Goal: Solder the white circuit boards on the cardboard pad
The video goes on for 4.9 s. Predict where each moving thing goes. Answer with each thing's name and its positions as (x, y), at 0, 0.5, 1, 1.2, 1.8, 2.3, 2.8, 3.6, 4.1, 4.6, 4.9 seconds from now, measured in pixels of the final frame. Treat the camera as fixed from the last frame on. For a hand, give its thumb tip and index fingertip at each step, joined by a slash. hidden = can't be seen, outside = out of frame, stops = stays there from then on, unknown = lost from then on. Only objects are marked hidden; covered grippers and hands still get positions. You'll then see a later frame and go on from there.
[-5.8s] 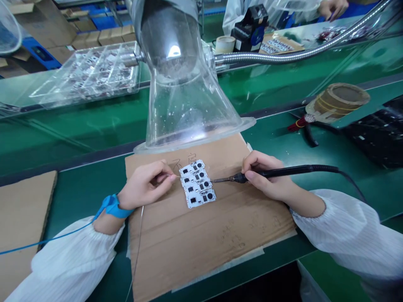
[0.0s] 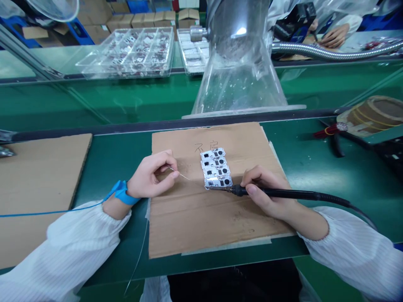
black soldering iron: (249, 191) (249, 187) (247, 187) (247, 187) (249, 174) (245, 178) (245, 179) (245, 177) (244, 174) (245, 171) (242, 171)
thin solder wire: (151, 187) (151, 188) (152, 187) (152, 187) (152, 182) (156, 176) stops
left hand: (177, 171)/(174, 174) (178, 171)/(176, 173) (179, 170)/(177, 173) (179, 171)/(179, 173) (180, 164)/(178, 167) (183, 163)/(181, 165) (185, 165)/(183, 167) (187, 165)/(185, 167) (188, 163)/(185, 167) (188, 162)/(185, 165) (187, 161)/(185, 163)
right hand: (243, 187)/(244, 188) (243, 181)/(244, 184) (242, 181)/(242, 183) (242, 181)/(242, 184) (246, 165)/(245, 172) (243, 170)/(243, 176) (240, 172)/(241, 177) (238, 170)/(239, 174) (241, 165)/(241, 172) (243, 161)/(242, 169) (237, 163)/(239, 170)

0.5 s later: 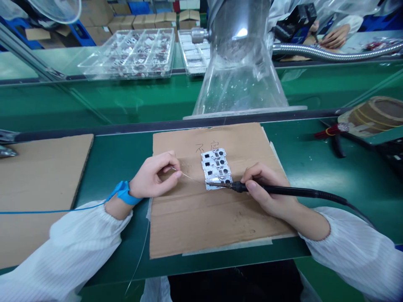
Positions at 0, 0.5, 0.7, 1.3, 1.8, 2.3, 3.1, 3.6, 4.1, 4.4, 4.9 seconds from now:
black soldering iron: (249, 188) (248, 187) (247, 188) (250, 175) (246, 178) (245, 180) (245, 178) (245, 174) (246, 171) (243, 172) (242, 170)
thin solder wire: (152, 188) (153, 187) (153, 188) (153, 183) (157, 176) stops
left hand: (179, 171)/(177, 174) (180, 171)/(178, 174) (180, 171)/(179, 174) (181, 165)/(179, 167) (184, 163)/(182, 166) (186, 165)/(184, 168) (188, 165)/(186, 168) (189, 164)/(186, 167) (188, 163)/(186, 165) stops
right hand: (244, 182)/(245, 184) (242, 181)/(243, 183) (243, 182)/(243, 184) (247, 165)/(246, 173) (244, 171)/(244, 176) (241, 173)/(242, 177) (239, 171)/(240, 175) (242, 165)/(241, 173) (244, 162)/(243, 169) (238, 163)/(240, 171) (236, 162)/(238, 169)

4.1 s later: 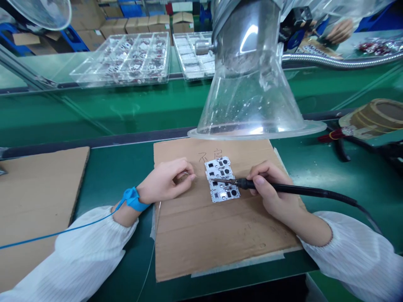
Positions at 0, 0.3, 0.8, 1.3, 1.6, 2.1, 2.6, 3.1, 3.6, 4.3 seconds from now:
black soldering iron: (254, 185) (250, 184) (250, 183) (249, 181) (249, 180) (247, 179) (251, 173) (248, 176) stops
thin solder wire: (162, 191) (162, 190) (163, 190) (164, 190) (164, 189) (165, 189) (165, 186) (167, 187) (168, 186) (171, 186)
left hand: (192, 175)/(190, 178) (192, 173)/(190, 176) (193, 173)/(191, 176) (193, 173)/(190, 175) (194, 172)/(191, 174) (195, 170)/(191, 172) (196, 161)/(194, 164) (192, 166)/(190, 168) stops
right hand: (252, 174)/(251, 182) (245, 176)/(247, 183) (243, 175)/(244, 181) (242, 174)/(243, 179) (245, 173)/(245, 178) (242, 174)/(241, 177) (250, 165)/(247, 170) (246, 167)/(244, 174) (246, 167)/(245, 174) (242, 169)/(240, 171)

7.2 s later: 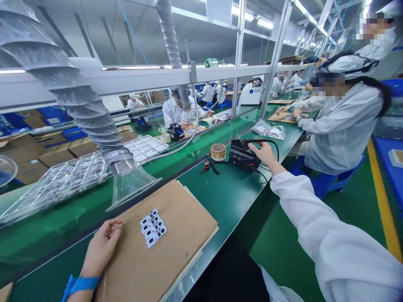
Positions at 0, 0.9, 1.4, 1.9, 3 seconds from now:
thin solder wire: (107, 252) (106, 267) (114, 251) (111, 244) (111, 244)
left hand: (123, 225)/(120, 224) (126, 218)/(129, 219) (150, 212)/(152, 205) (142, 206)/(147, 201) (147, 208)/(150, 203)
right hand: (248, 145)/(254, 143) (243, 164)/(259, 145) (163, 209)/(164, 211) unknown

